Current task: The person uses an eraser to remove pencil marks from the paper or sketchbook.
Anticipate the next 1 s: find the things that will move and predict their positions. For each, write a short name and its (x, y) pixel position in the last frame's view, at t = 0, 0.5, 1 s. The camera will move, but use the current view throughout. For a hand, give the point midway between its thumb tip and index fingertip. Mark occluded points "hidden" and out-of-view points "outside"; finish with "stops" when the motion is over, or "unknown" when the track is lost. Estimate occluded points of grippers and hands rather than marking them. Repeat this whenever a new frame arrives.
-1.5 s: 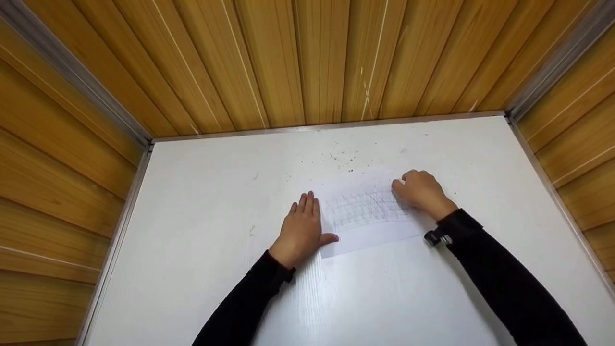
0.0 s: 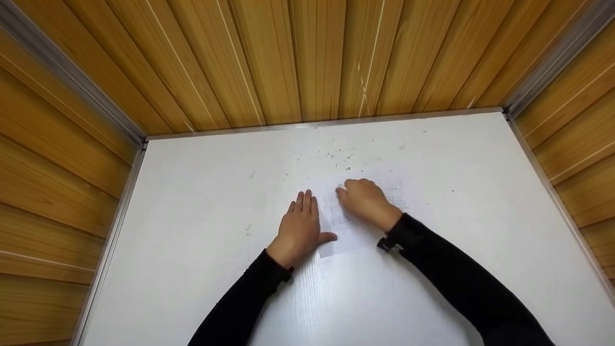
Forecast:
small white eraser: (342, 187) (370, 179) (390, 178)
right hand: (350, 195) (375, 187) (392, 183)

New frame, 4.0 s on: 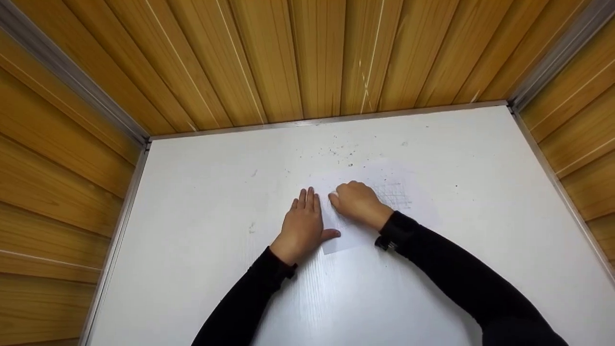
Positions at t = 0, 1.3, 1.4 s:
small white eraser: (334, 193) (331, 191) (349, 187)
right hand: (344, 200) (341, 200) (358, 196)

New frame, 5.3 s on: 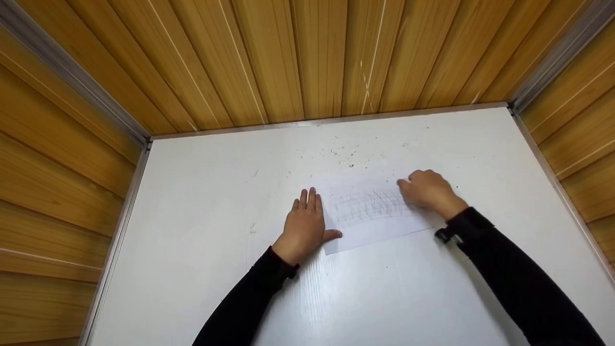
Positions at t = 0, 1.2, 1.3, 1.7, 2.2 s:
small white eraser: (406, 180) (396, 182) (395, 182) (391, 182) (331, 196)
right hand: (406, 187) (393, 192) unknown

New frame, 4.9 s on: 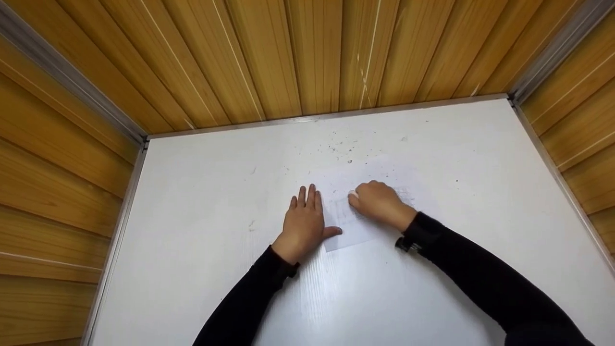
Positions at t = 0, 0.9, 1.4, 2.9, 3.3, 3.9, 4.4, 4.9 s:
small white eraser: (353, 193) (350, 194) (376, 190) (403, 184) (340, 192) (403, 184) (351, 186) (355, 183)
right hand: (363, 202) (358, 206) (382, 199) (410, 195) (352, 201) (404, 193) (358, 195) (358, 193)

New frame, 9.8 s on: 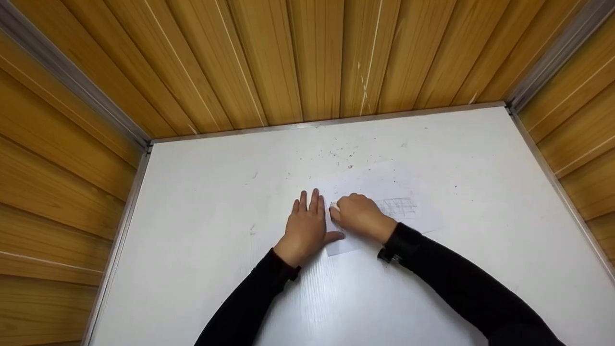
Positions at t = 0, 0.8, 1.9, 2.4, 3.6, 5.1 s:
small white eraser: (334, 205) (386, 196) (412, 192) (332, 212) (346, 206) (406, 189)
right hand: (346, 217) (391, 207) (415, 203) (343, 223) (356, 216) (409, 199)

